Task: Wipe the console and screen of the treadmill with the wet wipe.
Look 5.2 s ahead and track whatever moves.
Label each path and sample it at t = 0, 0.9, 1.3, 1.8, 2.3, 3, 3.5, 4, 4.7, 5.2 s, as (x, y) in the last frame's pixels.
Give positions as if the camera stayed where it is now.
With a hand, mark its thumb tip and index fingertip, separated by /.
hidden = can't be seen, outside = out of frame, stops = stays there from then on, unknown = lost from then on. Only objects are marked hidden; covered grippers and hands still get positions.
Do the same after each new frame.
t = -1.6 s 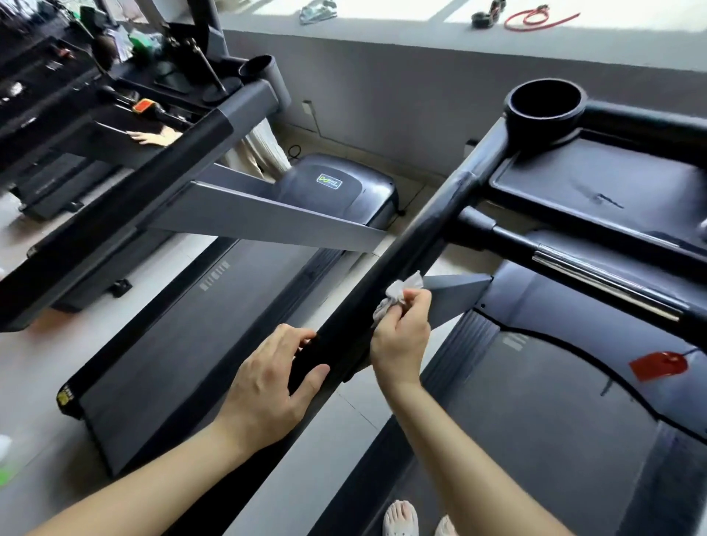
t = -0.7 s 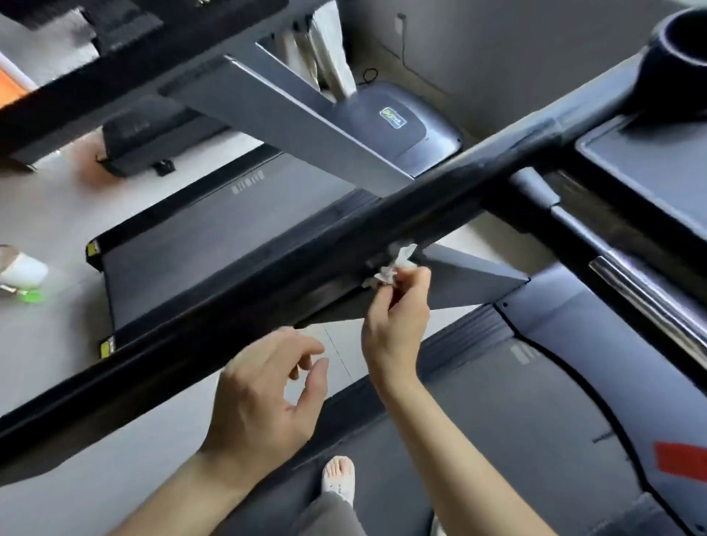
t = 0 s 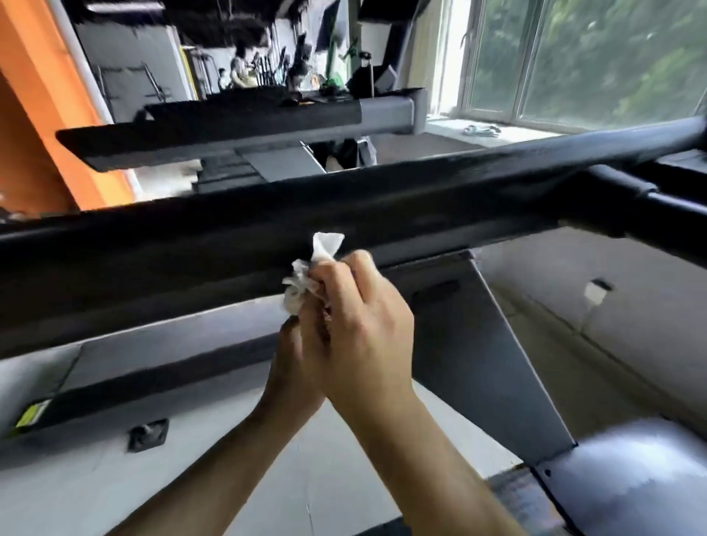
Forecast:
crumpled white wet wipe: (310, 272) (480, 262) (361, 333) (446, 357) (476, 345) (454, 280) (474, 286) (521, 349) (472, 334) (443, 340)
left hand: (341, 320)/(347, 317) (337, 319)/(336, 335) (334, 316)/(343, 324) (328, 318)/(342, 315) (334, 318)/(340, 314) (372, 332)/(358, 339) (372, 344)/(375, 339) (395, 365)/(403, 356) (400, 370)/(429, 368) (399, 365)/(423, 351)
right hand: (324, 278)/(326, 278) (480, 271)/(481, 277) (372, 345)/(366, 347) (439, 361)/(440, 363) (466, 344)/(470, 348) (466, 292)/(460, 291) (490, 299)/(486, 295) (528, 356)/(529, 352) (481, 345)/(479, 341) (446, 354)/(449, 345)

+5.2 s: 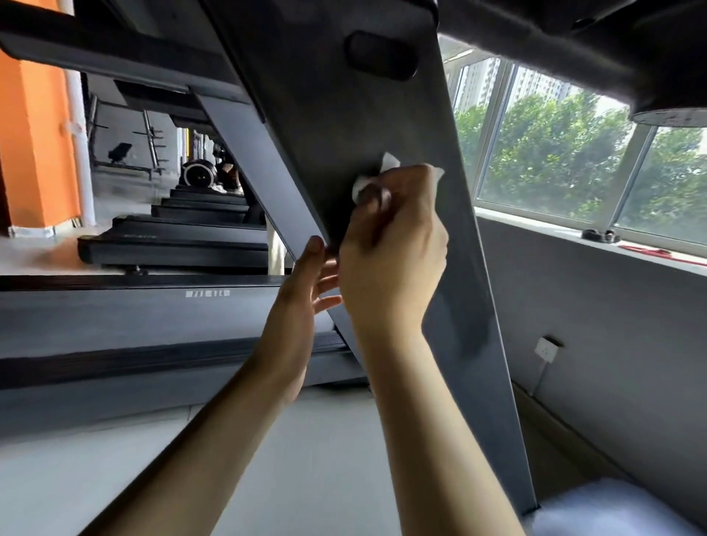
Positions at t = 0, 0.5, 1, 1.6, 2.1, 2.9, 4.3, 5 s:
crumpled white wet wipe: (384, 177) (373, 202) (405, 290) (432, 343) (443, 364) (490, 425) (505, 410) (490, 468)
left hand: (318, 239)/(356, 246) (313, 227)/(361, 241) (344, 254)/(357, 249) (401, 358)/(394, 354) (409, 375)/(400, 368) (414, 374)/(397, 374) (423, 389)/(406, 381) (433, 428)/(421, 446)
right hand: (387, 202)/(391, 193) (376, 222)/(378, 217) (400, 305)/(398, 288) (429, 360)/(428, 353) (443, 376)/(442, 375) (492, 426)/(492, 424) (504, 413)/(504, 412) (488, 466)/(485, 465)

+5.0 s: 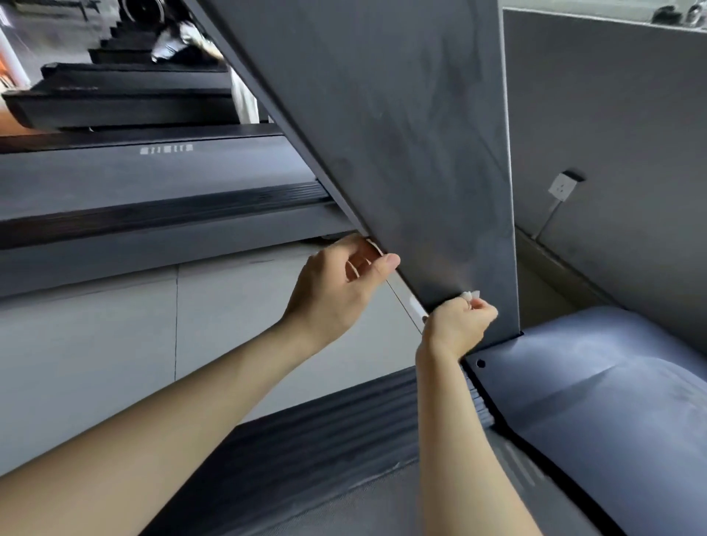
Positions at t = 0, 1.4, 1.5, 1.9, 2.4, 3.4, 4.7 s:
crumpled white wet wipe: (470, 298) (485, 215) (520, 234) (494, 237) (501, 329) (498, 339) (447, 355)
left hand: (391, 253)/(374, 275) (430, 279)/(402, 314) (432, 281)/(401, 314) (430, 280)/(407, 315) (438, 282)/(404, 313) (428, 282)/(402, 316) (430, 283)/(402, 315)
right hand: (467, 297)/(463, 297) (502, 206)/(504, 208) (523, 239)/(522, 236) (505, 237)/(510, 236) (508, 319)/(506, 325) (509, 333)/(503, 333) (457, 361)/(460, 350)

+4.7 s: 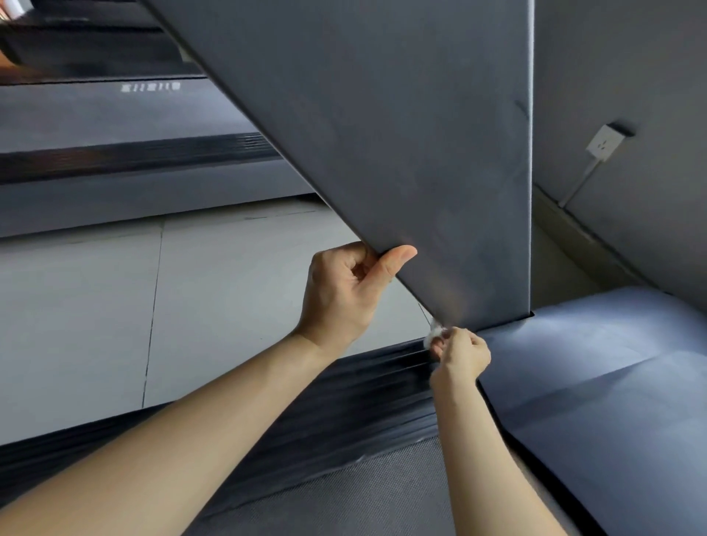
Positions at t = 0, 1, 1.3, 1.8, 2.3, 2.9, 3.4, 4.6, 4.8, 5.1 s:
crumpled white wet wipe: (435, 335) (435, 246) (445, 309) (458, 171) hidden hidden hidden hidden hidden hidden
left hand: (402, 243)/(368, 286) (403, 240)/(384, 285) (388, 245)/(382, 286) (300, 163)/(298, 197) unknown
right hand: (447, 343)/(452, 330) (438, 256)/(439, 251) (450, 311)/(445, 305) (488, 143)/(506, 149) unknown

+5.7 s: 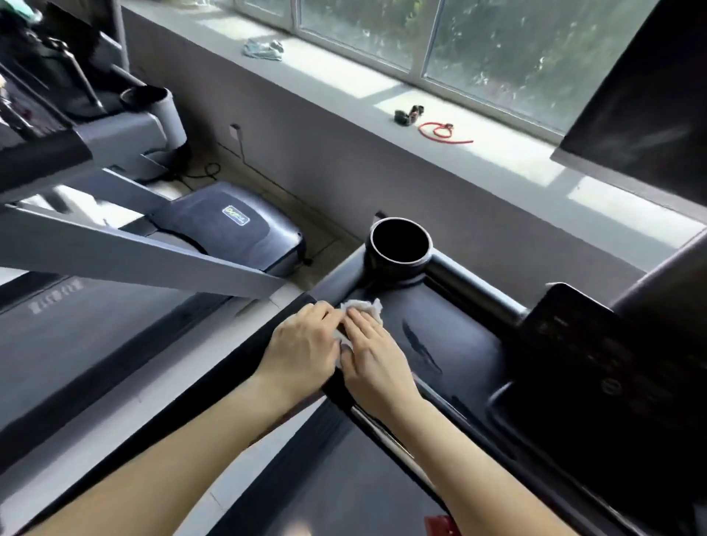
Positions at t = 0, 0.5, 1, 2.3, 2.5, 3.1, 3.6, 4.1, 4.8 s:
crumpled white wet wipe: (360, 313) (427, 352) (404, 343) (475, 326) (400, 326) (420, 362) (579, 495) outside (481, 393)
left hand: (334, 343)/(339, 319) (351, 348)/(345, 315) (353, 353)/(342, 322) (334, 340)/(340, 323) (336, 339)/(339, 322) (359, 375)/(364, 347) (400, 427)/(404, 381) (420, 435)/(416, 416) (419, 416)/(405, 397)
right hand: (349, 347)/(349, 324) (386, 383)/(410, 352) (372, 382)/(386, 357) (432, 328)/(451, 332) (371, 345)/(382, 337) (377, 389)/(403, 365) (492, 484)/(537, 490) outside (441, 418)/(465, 381)

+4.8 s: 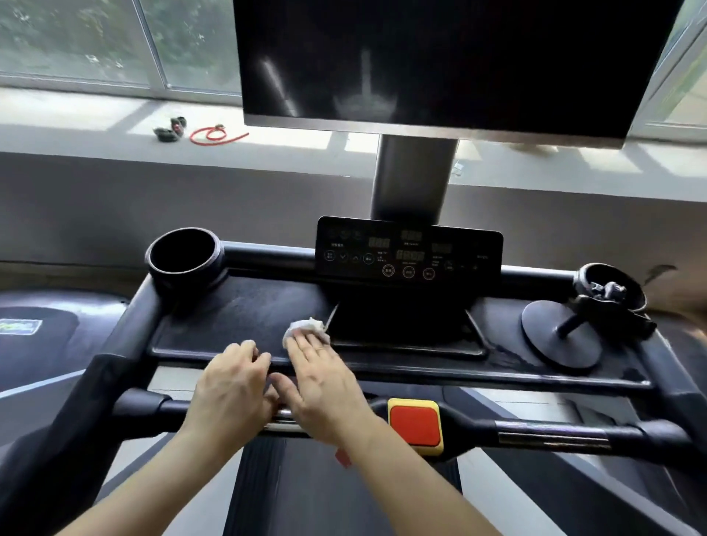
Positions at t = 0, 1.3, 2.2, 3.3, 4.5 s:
crumpled white wet wipe: (306, 332) (349, 288) (366, 290) (423, 329) (536, 364)
left hand: (273, 385)/(258, 378) (276, 362)/(238, 350) (292, 353)/(261, 348) (372, 350)/(343, 321) (472, 381)/(448, 351)
right hand: (279, 372)/(296, 331) (314, 313)/(342, 290) (344, 309)/(355, 292) (391, 353)/(408, 347) (522, 395)/(515, 373)

